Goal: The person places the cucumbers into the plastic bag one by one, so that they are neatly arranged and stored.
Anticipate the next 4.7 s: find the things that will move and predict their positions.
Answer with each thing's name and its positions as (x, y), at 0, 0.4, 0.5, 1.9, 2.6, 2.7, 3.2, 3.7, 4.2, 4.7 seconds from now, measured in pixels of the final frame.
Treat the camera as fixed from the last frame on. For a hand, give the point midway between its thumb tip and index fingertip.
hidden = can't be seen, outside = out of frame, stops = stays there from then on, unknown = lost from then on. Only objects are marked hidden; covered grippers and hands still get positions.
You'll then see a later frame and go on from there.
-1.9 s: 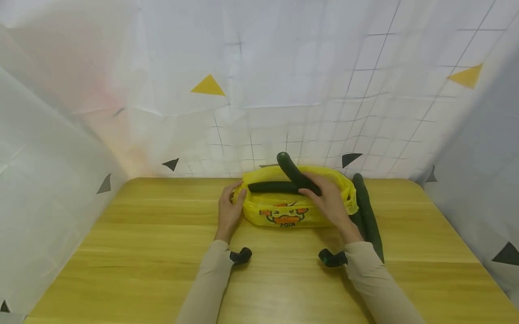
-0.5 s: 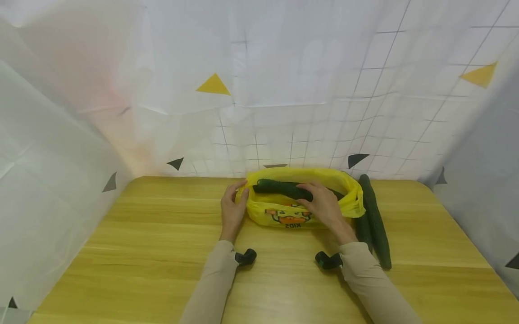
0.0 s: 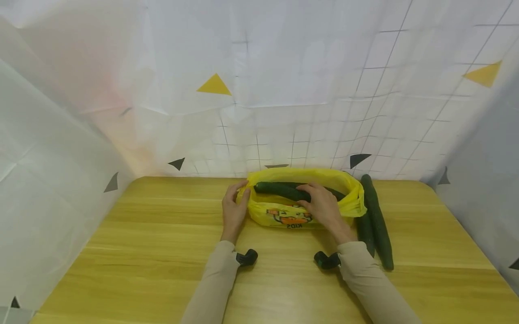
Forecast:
right hand: (302, 196) (301, 197) (301, 197) (302, 197) (315, 199) stops

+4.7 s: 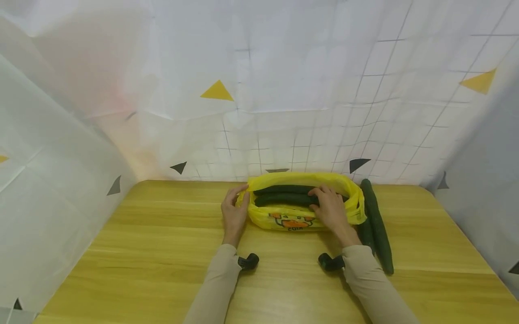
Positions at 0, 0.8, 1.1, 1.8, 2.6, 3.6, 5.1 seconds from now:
right hand: (315, 200) (324, 198) (333, 198) (357, 200) (380, 200) (386, 208) (383, 211)

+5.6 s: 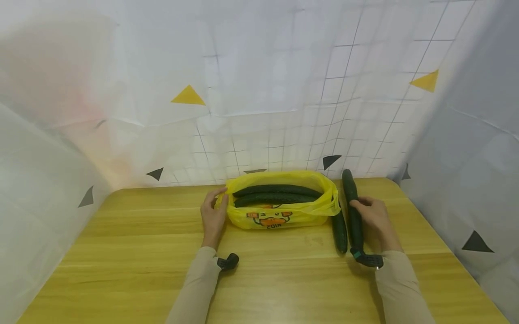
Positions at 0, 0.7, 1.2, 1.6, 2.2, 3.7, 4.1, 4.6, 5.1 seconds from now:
long dark green cucumber: (355, 215) (357, 202) (359, 184) (359, 181) (356, 172) (352, 163) (342, 165) (334, 163) (321, 162)
right hand: (360, 199) (364, 187) (369, 176) (367, 175) (365, 170) (355, 169) (343, 172) (336, 173) (328, 174)

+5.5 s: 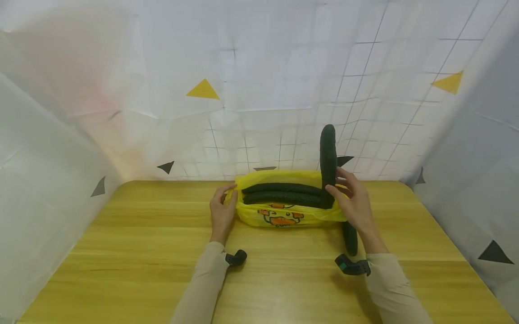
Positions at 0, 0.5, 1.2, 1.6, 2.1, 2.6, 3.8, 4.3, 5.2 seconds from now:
long dark green cucumber: (328, 165) (314, 172) (303, 183) (296, 186) (290, 189) (287, 190) (282, 198) (281, 201) (282, 208)
right hand: (336, 178) (326, 183) (315, 190) (311, 192) (306, 195) (302, 194) (296, 199) (295, 203) (294, 208)

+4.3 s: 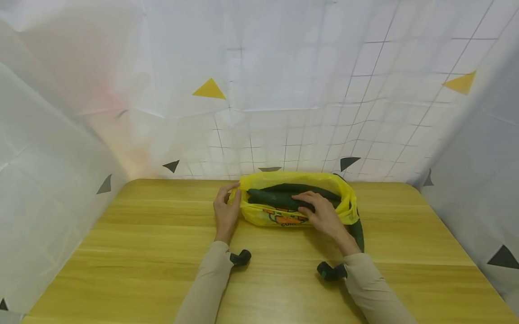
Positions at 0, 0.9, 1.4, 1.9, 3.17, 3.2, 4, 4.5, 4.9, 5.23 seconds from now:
long dark green cucumber: (286, 202) (287, 208) (288, 212) (287, 212) (289, 214) stops
right hand: (301, 203) (299, 209) (299, 211) (299, 211) (299, 213) (299, 213) (317, 199) (347, 189) (361, 188) (367, 188)

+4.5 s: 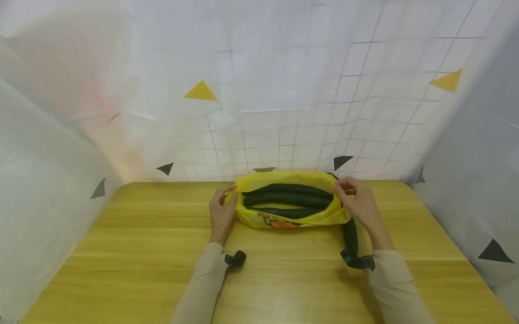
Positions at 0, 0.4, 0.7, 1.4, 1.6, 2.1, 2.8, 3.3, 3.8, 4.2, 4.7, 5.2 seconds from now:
right hand: (340, 188) (353, 186) (359, 187) (362, 192) (362, 193) (359, 198) (354, 202) (353, 206) (351, 206) (353, 208) (353, 206) (356, 205)

